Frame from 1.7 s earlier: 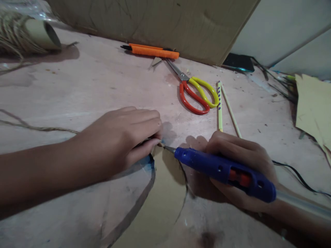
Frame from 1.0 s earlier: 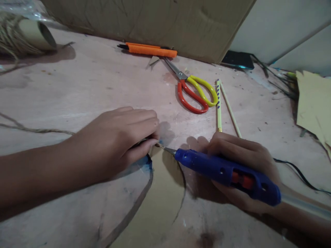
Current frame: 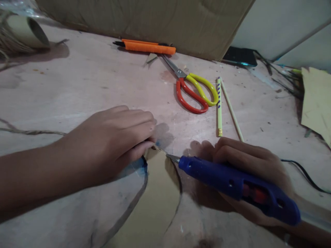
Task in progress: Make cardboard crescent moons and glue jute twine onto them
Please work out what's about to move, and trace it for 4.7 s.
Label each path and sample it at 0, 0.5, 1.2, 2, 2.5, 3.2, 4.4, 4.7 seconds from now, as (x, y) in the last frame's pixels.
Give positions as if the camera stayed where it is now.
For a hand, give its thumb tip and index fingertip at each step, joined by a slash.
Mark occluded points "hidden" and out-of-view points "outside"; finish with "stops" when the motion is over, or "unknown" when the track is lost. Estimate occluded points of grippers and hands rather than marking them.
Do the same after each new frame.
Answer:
blue hot glue gun: (239, 185) (242, 189) (247, 193) hidden hidden (254, 202) (260, 216) (262, 220)
jute twine strand: (39, 132) (37, 132) (37, 132) (38, 133) (38, 133) (35, 133) (31, 135) (32, 135)
right hand: (211, 176)/(220, 178) (215, 177)/(225, 181) (218, 182)/(229, 185) unknown

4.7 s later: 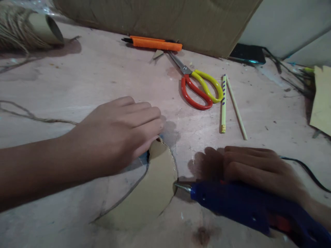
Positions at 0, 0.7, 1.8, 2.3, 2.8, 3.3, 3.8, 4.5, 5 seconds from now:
blue hot glue gun: (260, 211) (302, 176) (253, 185) (253, 185) (252, 184) (256, 189) (257, 191) (258, 195) (259, 201)
cardboard crescent moon: (154, 190) (156, 191) (163, 179) (163, 181) (162, 180) (162, 181) (162, 182) stops
jute twine strand: (52, 121) (42, 124) (68, 113) (69, 115) (73, 114) (73, 115) (75, 115) (72, 116) (72, 116)
right hand: (218, 178)/(234, 193) (273, 179)/(254, 165) (241, 159)/(231, 166) (227, 158)/(228, 166) (243, 162)/(231, 169) (235, 160)/(233, 172) (229, 162)/(233, 174) (227, 163)/(233, 176) (221, 169)/(236, 184)

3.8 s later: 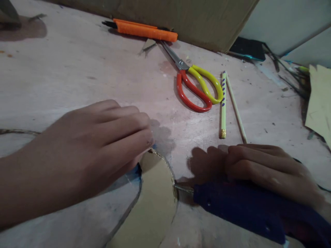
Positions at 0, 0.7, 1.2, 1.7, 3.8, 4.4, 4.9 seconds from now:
blue hot glue gun: (266, 214) (268, 219) (268, 225) (267, 230) (260, 119) stops
cardboard crescent moon: (154, 209) (153, 212) (152, 212) (151, 212) (199, 169) (176, 154) (177, 148)
jute twine strand: (19, 131) (13, 132) (13, 132) (17, 134) hidden hidden outside
left hand: (140, 141)/(142, 151) (136, 142)/(145, 150) (139, 144)/(145, 150) (140, 145)/(147, 149) (157, 223)/(133, 219) (141, 195)/(144, 200) (162, 173)/(147, 175)
right hand: (233, 177)/(237, 190) (230, 178)/(236, 191) (223, 183)/(240, 200) (223, 186)/(242, 206) (219, 181)/(221, 182) (198, 177)/(191, 177) (201, 197)/(186, 196)

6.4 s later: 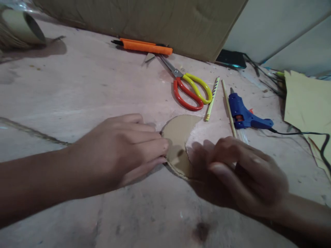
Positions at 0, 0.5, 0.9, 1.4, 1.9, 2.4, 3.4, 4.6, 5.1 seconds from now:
cardboard crescent moon: (176, 141) (171, 135) (172, 134) (172, 135) (171, 134) (171, 134) (170, 137) (169, 138) (167, 138)
jute twine strand: (42, 136) (50, 134) (55, 131) (57, 132) (62, 131) (60, 133) (48, 130) (45, 131) (33, 127)
left hand: (167, 156)/(157, 161) (165, 161)/(159, 169) (166, 148)/(158, 162) (164, 155)/(157, 167) (165, 155)/(157, 166) (163, 153)/(157, 164) (147, 151)/(151, 160) (153, 146)/(155, 154) (150, 143)/(153, 152)
right hand: (206, 163)/(211, 170) (205, 173)/(191, 144) (196, 168)/(185, 152) (193, 167)/(181, 155) (189, 166)/(178, 159) (183, 166)/(175, 159) (179, 164)/(175, 158) (180, 162)/(175, 156) (175, 154)/(162, 146)

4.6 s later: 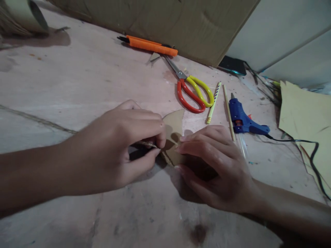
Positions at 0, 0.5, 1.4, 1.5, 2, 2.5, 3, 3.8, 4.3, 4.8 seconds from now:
cardboard crescent moon: (173, 138) (170, 138) (170, 138) (170, 139) (169, 140) (170, 142) (172, 143) (169, 140) (167, 142) (166, 141)
jute twine strand: (48, 123) (34, 119) (41, 120) (41, 121) (40, 121) (37, 120) (34, 121) (31, 112) (39, 113) (35, 116)
left hand: (156, 145)/(158, 154) (153, 142)/(156, 152) (153, 143)/(155, 151) (154, 143)/(155, 151) (154, 142)/(152, 149) (155, 137)/(153, 148) (155, 134)/(154, 146) (147, 146)/(148, 157) (148, 144)/(145, 158) (152, 142)/(147, 157)
right hand: (182, 163)/(178, 157) (177, 154)/(165, 146) (173, 156)/(163, 144) (172, 156)/(162, 142) (171, 154)/(162, 143) (183, 140)/(175, 142) (198, 111)/(208, 139) (166, 176)/(160, 148) (173, 163)/(170, 157) (170, 164)/(171, 159)

